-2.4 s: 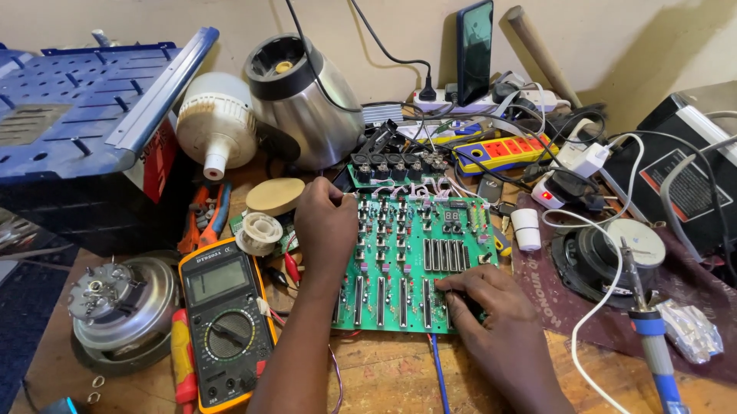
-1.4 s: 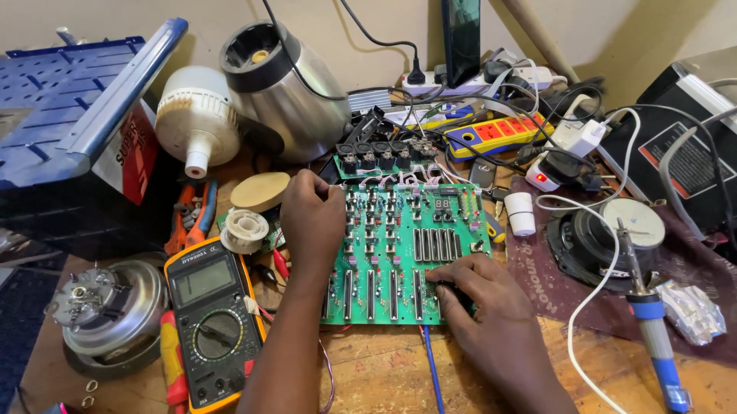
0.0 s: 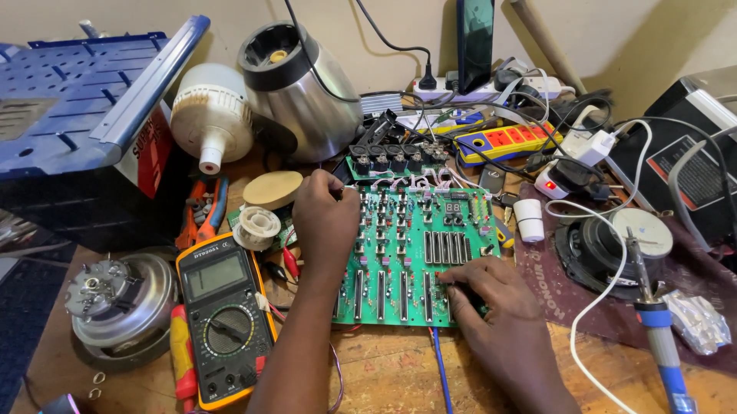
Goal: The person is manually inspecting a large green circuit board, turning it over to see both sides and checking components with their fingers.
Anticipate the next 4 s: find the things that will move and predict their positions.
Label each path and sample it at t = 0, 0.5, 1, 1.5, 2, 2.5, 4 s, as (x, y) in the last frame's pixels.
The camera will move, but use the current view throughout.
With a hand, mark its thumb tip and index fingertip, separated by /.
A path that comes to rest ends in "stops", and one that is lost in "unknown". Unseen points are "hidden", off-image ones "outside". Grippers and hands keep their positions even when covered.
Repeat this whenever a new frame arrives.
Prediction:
large green circuit board: (415, 256) (415, 256) (415, 256) (415, 256) (415, 256) (415, 256) (434, 274)
right hand: (456, 292)/(443, 279) (453, 290)/(447, 284) (453, 289)/(452, 287) (456, 295)/(455, 301) (452, 285)/(450, 280) (476, 289)/(459, 278) (529, 295)/(512, 249)

